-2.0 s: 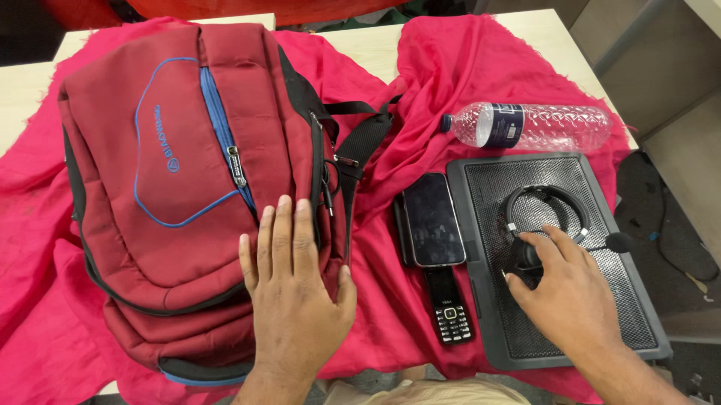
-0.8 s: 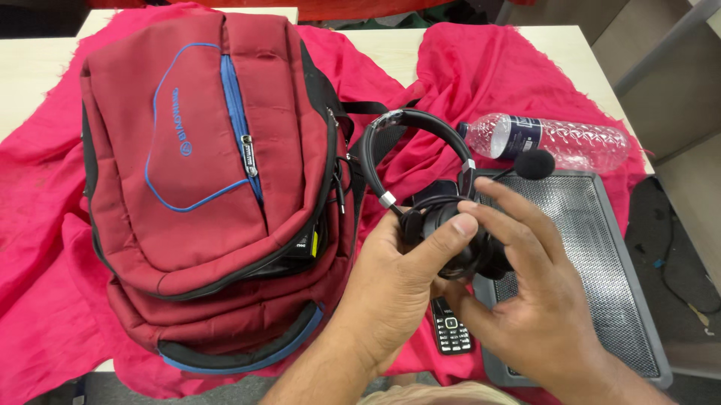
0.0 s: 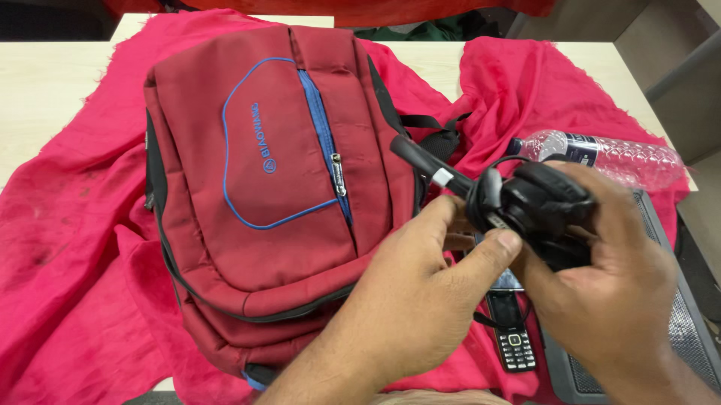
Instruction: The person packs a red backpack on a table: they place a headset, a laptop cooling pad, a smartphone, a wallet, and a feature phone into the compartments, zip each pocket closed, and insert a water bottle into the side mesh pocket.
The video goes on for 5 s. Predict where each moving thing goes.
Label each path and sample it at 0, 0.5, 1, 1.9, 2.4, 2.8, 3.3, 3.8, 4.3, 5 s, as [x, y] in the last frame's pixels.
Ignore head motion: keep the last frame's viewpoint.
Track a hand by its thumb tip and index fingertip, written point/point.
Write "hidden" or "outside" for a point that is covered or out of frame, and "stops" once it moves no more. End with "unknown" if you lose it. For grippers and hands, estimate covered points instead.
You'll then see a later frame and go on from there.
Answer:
red backpack: [276, 191] [289, 190] [291, 191] [290, 195] [293, 194] [302, 194] [297, 190] [305, 190] [306, 191] [261, 190]
black headset: [507, 202] [543, 174] [455, 211] [314, 273] [300, 250] [299, 264] [294, 266] hidden hidden hidden
left hand: [509, 239]/[509, 218] [332, 284]/[317, 213] [274, 298]/[276, 203] [199, 163]/[159, 198] [201, 198]/[195, 202] [213, 219]/[217, 216] [216, 218]/[220, 214] [235, 246]/[216, 250] [259, 290]/[259, 258] [392, 244]/[381, 209]
right hand: [508, 229]/[565, 170] [595, 177]/[579, 168] [540, 215]/[497, 220] [362, 250]/[350, 256] [290, 210]/[290, 206] [302, 232]/[312, 227] [293, 322]/[291, 260] [249, 295]/[258, 242] [336, 305]/[327, 259] [511, 294]/[517, 260]

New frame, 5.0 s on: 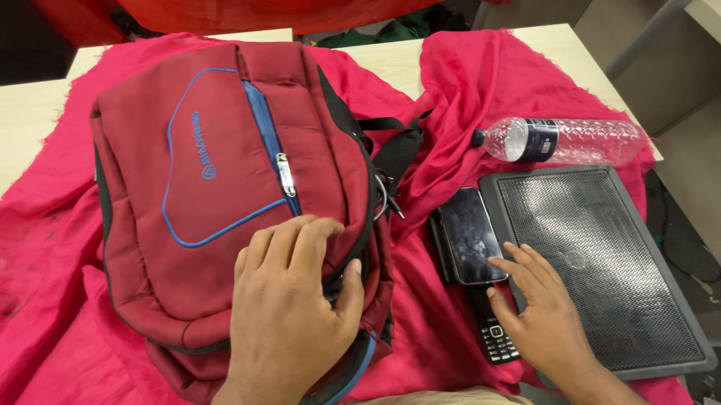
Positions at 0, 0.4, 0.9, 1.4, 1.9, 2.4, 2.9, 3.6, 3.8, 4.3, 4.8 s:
red backpack: [237, 214] [214, 209] [214, 209] [214, 209] [214, 209] [214, 209] [214, 209] [214, 209] [214, 209] [240, 169] [236, 189]
black laptop cooling pad: [586, 268] [586, 268] [586, 268] [586, 268] [584, 271] [582, 272] [535, 250] [462, 248] [461, 251] [420, 286] [381, 317]
left hand: [354, 266]/[339, 232] [446, 270]/[440, 232] [530, 347]/[537, 294] [529, 334]/[518, 305] [535, 303]/[500, 275] [551, 275]/[529, 279] [496, 276]/[486, 252] [350, 303]/[333, 270] [312, 312]/[284, 276] [233, 261]/[212, 253] [214, 195]/[142, 197]
right hand: [492, 295]/[494, 260] [523, 305]/[531, 266] [574, 297]/[590, 259] [619, 280]/[649, 247] [633, 271]/[679, 254] [652, 269]/[643, 282] [618, 255]/[590, 263] [545, 254]/[518, 255] [542, 256]/[514, 254] [497, 290]/[466, 275] [446, 305]/[426, 296]

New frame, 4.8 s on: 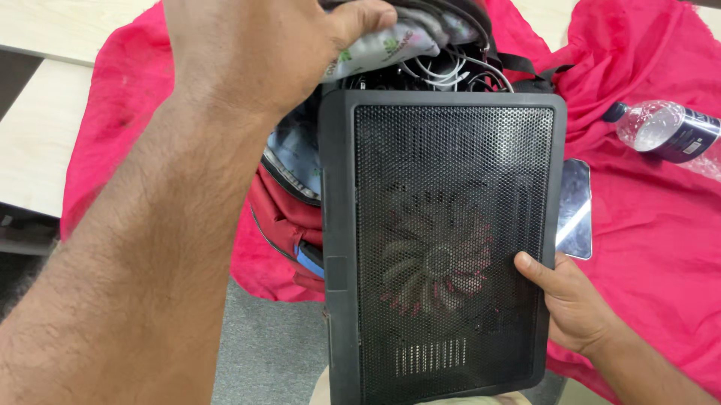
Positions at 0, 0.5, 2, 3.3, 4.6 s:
red backpack: [338, 96] [371, 73] [419, 51] [430, 79] [406, 107]
black laptop cooling pad: [439, 250] [399, 227] [426, 193] [421, 208] [449, 220]
left hand: [378, 27]/[314, 9] [417, 79]/[377, 55] [235, 78]/[226, 79] [283, 125]/[247, 127] [447, 132]/[454, 136]
right hand: [518, 255]/[496, 244] [487, 214]/[468, 218] [500, 140]/[474, 153] [498, 104]/[481, 111] [491, 51]/[467, 63]

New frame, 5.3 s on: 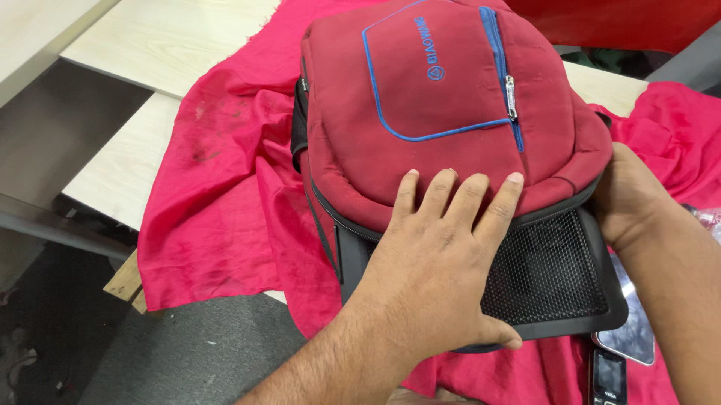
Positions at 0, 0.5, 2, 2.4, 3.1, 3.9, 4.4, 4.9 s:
red backpack: [451, 146] [450, 155] [470, 151] [471, 160] [446, 151] [435, 159] [433, 152] [446, 155]
left hand: [517, 346]/[514, 169] [503, 242]/[502, 175] [474, 218]/[515, 185] [450, 235]/[496, 212] [530, 174]/[527, 80] [531, 156]/[531, 76] [563, 251]/[562, 106] [565, 272]/[589, 134]
right hand: [575, 134]/[538, 137] [599, 343]/[522, 276] [546, 212]/[526, 203] [576, 251]/[562, 242] [556, 233]/[567, 200] [592, 173]/[581, 168] [526, 205]/[513, 191] [488, 218]/[497, 202]

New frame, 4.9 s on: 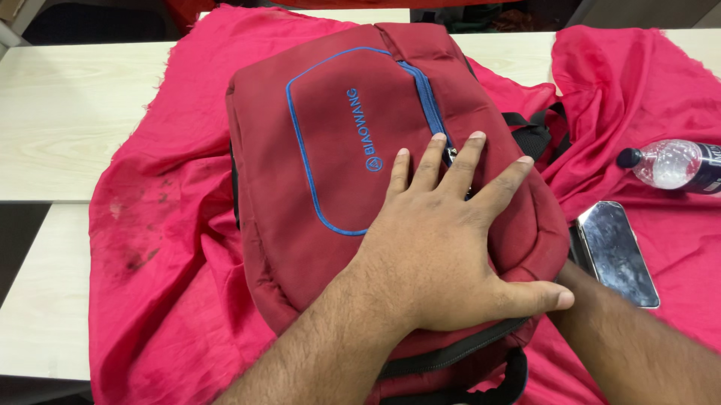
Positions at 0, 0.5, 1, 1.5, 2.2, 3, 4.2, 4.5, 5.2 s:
red backpack: [394, 202] [392, 203] [385, 207] [378, 222] [373, 216] [382, 200] [395, 225] [380, 233] [403, 240]
left hand: [562, 311]/[521, 157] [560, 288]/[517, 154] [538, 299]/[514, 165] [514, 175]/[501, 144] [497, 165]/[484, 125] [491, 168]/[476, 128] [503, 362]/[497, 316] [485, 305]/[467, 289] [537, 286]/[511, 289]
right hand: [457, 235]/[457, 214] [494, 323]/[504, 296] [497, 287]/[500, 241] [489, 170]/[487, 135] [497, 164]/[494, 157] [531, 277]/[532, 270] [524, 302]/[512, 296] [523, 307]/[524, 301] [534, 317]/[519, 303]

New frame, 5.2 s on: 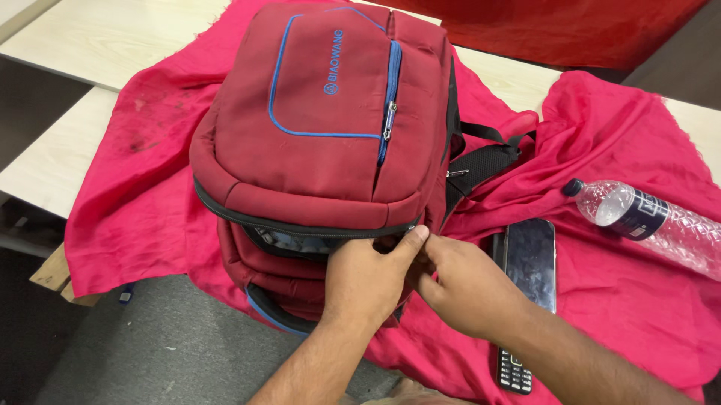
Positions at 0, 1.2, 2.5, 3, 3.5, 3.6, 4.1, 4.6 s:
red backpack: [329, 163] [332, 164] [298, 150] [278, 128] [266, 121] [267, 121] [282, 122] [278, 112]
left hand: [420, 235]/[407, 241] [341, 261]/[341, 248] [235, 245]/[246, 228] [223, 254]/[232, 245] [186, 173]/[184, 166] [188, 169]/[185, 162] [196, 105]/[192, 104] [202, 83]/[201, 65]
right hand: [415, 269]/[411, 259] [424, 214]/[420, 224] [244, 254]/[240, 207] [246, 246]/[238, 217] [243, 230]/[241, 217] [245, 230]/[243, 218] [246, 233]/[247, 221] [239, 240]/[239, 221]

